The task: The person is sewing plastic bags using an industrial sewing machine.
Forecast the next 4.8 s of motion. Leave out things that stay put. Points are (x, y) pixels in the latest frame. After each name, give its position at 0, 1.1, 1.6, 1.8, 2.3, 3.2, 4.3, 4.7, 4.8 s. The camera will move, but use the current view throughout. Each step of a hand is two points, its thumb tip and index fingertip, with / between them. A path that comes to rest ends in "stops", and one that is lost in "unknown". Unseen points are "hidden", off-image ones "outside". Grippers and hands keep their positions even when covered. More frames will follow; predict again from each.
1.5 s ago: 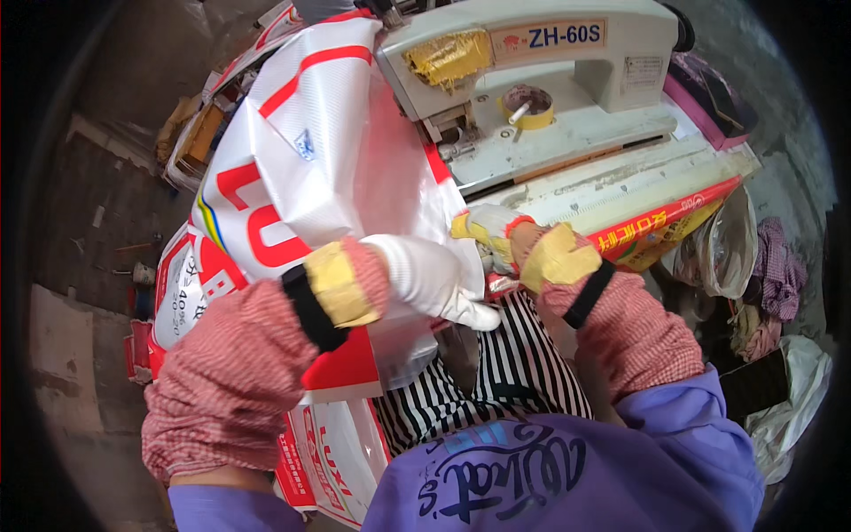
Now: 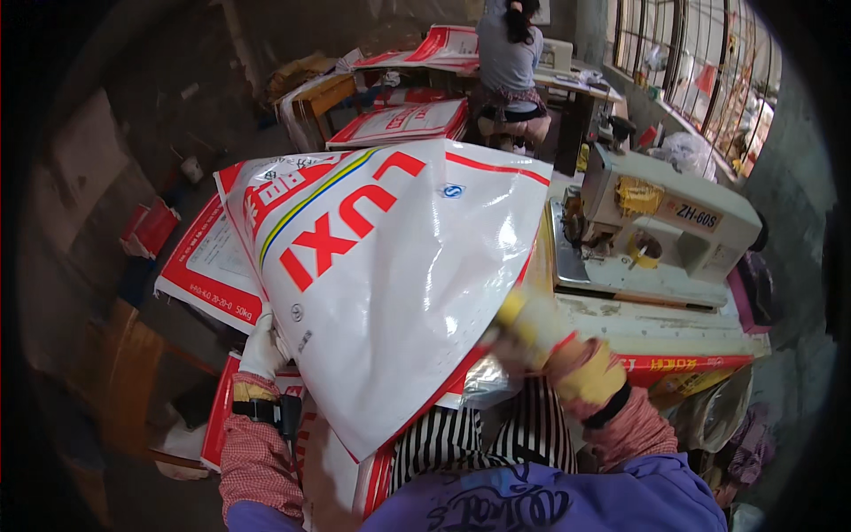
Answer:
red and white LUXI woven plastic bag: (366, 246) (354, 231) (343, 323) (341, 325) (431, 311) (360, 300) (260, 422) (296, 460) (303, 460)
left hand: (272, 310)/(290, 300) (266, 317)/(269, 316) (203, 341)/(202, 345) (279, 242)/(280, 239) (443, 231)/(447, 222) (345, 441)/(361, 433) (285, 530)/outside outside outside
right hand: (479, 329)/(473, 322) (567, 202)/(584, 227) (529, 357)/(520, 360) (505, 413)/(513, 414) (545, 436)/(534, 431) (448, 366)/(438, 345) (408, 347)/(407, 344) (373, 362)/(377, 362) (379, 355)/(380, 359)

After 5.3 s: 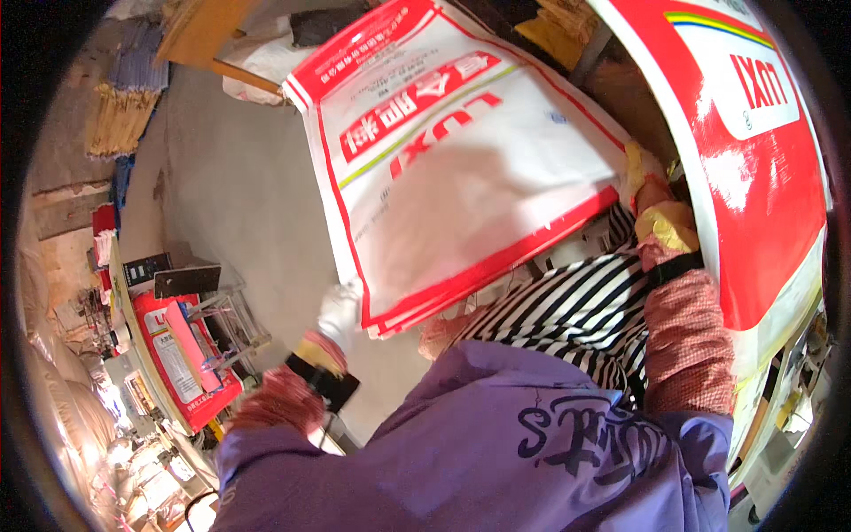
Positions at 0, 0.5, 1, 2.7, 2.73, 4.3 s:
red and white LUXI woven plastic bag: (439, 146) (451, 139) (430, 136) (795, 389) stops
red and white LUXI woven plastic bag: (738, 60) (738, 60) (738, 60) (756, 67) (757, 69) (723, 79)
left hand: (360, 278)/(361, 282) (371, 286)/(370, 288) (358, 279)/(355, 280) (779, 296)/(768, 284) (784, 297)/(769, 286) unknown
right hand: (621, 162)/(625, 146) (626, 184)/(615, 188) unknown

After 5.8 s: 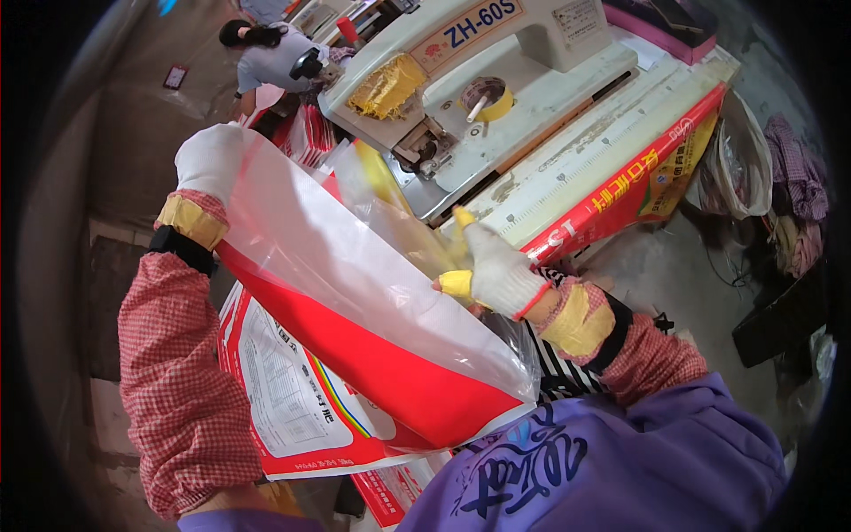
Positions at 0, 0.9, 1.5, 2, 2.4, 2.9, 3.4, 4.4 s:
red and white LUXI woven plastic bag: (339, 339) (389, 331) (382, 328) (357, 268) (362, 291) (320, 268) (307, 259) (309, 203)
left hand: (236, 137)/(231, 140) (369, 165)/(368, 160) (387, 191)/(389, 192) (314, 117)/(316, 109) (390, 177)/(398, 176) (368, 296)/(320, 285) (494, 387)/(485, 386) (397, 281)/(378, 262)
right hand: (454, 268)/(461, 216) (504, 324)/(499, 314) (551, 341)/(552, 333) (430, 199)/(434, 198) (439, 205)/(441, 200) (426, 205)/(427, 200) (466, 261)/(468, 253) (417, 231)/(423, 222)

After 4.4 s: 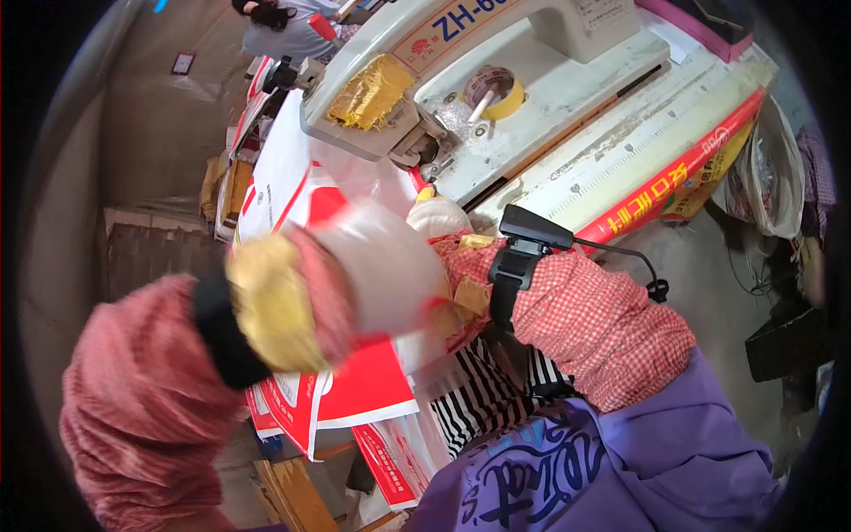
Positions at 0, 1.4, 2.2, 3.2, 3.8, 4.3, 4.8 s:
red and white LUXI woven plastic bag: (299, 219) (289, 245) (235, 295) (317, 481) (428, 458) (425, 456) (413, 457)
left hand: (385, 315)/(364, 295) (442, 268)/(440, 263) (208, 389)/(185, 380) outside (513, 516)/(518, 515) (502, 518)/(503, 518) (426, 493)/(412, 496)
right hand: (419, 236)/(427, 224) (426, 211)/(421, 205) (325, 355)/(321, 342) (360, 379)/(367, 363) (426, 385)/(426, 370) (434, 391)/(434, 375) (421, 423)/(426, 408)

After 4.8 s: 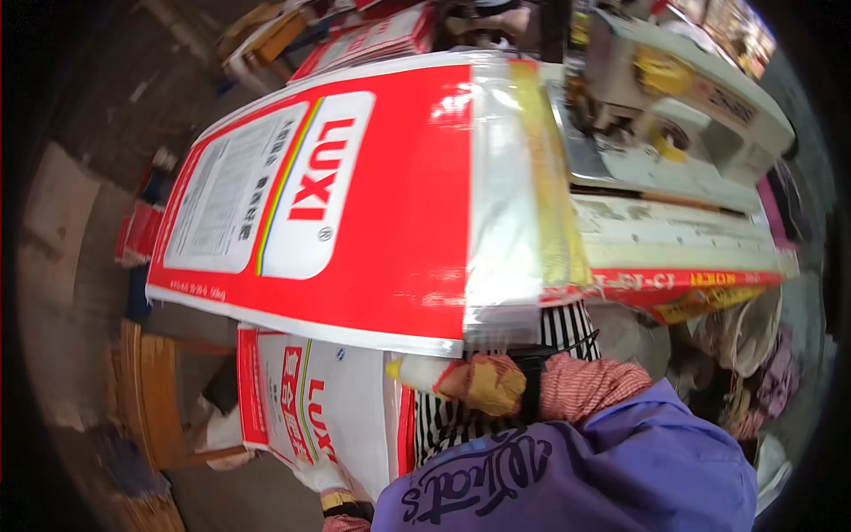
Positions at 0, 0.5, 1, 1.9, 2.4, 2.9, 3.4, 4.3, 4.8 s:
red and white LUXI woven plastic bag: (319, 406) (314, 428) stops
red and white LUXI woven plastic bag: (306, 193) (311, 183) (305, 181) (310, 186) (302, 200) (320, 208) (348, 175) (394, 223) (442, 264)
left hand: (320, 455)/(302, 452) (486, 251)/(470, 242) (440, 223)/(438, 230) (385, 269)/(378, 258) (414, 353)/(416, 351) (472, 112)/(466, 111) outside outside (523, 87)/(526, 79)
right hand: (392, 374)/(396, 358) (506, 329)/(500, 338) (471, 239)/(477, 243) (411, 368)/(403, 362) (448, 122)/(442, 124) (388, 203)/(382, 185) (437, 367)/(438, 359) (560, 263)/(553, 263) (594, 339)/(585, 325)

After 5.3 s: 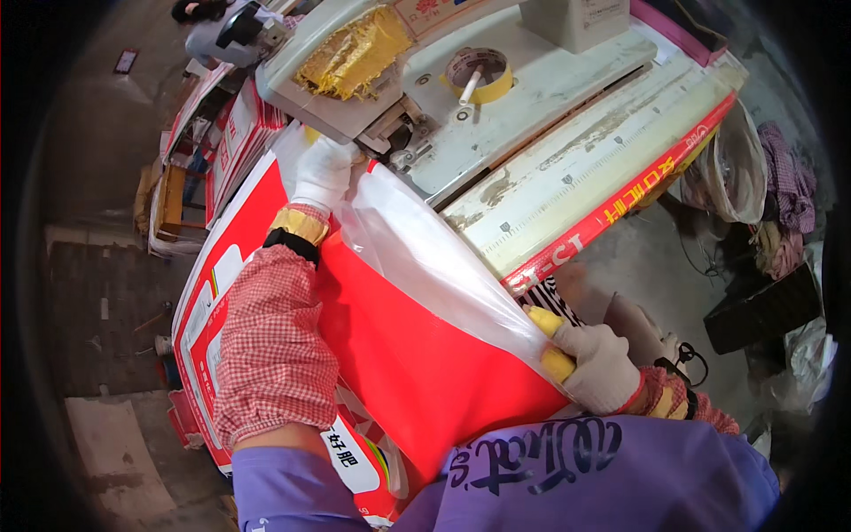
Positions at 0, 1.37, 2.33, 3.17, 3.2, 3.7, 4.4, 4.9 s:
red and white LUXI woven plastic bag: (372, 346) (305, 310) (236, 292) (251, 294) (250, 295) (235, 286) (203, 238) (185, 348)
left hand: (354, 160)/(355, 152) (385, 373)/(370, 320) (418, 430)/(410, 427) (461, 435)/(453, 426) (466, 433)/(459, 422) (427, 350)/(425, 330) (329, 271)/(329, 274) (235, 444)/(248, 426)
right hand: (548, 362)/(540, 334) (416, 200)/(406, 193) (423, 205)/(436, 200) (385, 227)/(394, 215) (384, 228)/(393, 215) (395, 237)/(407, 224) (379, 246)/(358, 181) (268, 413)/(294, 412)

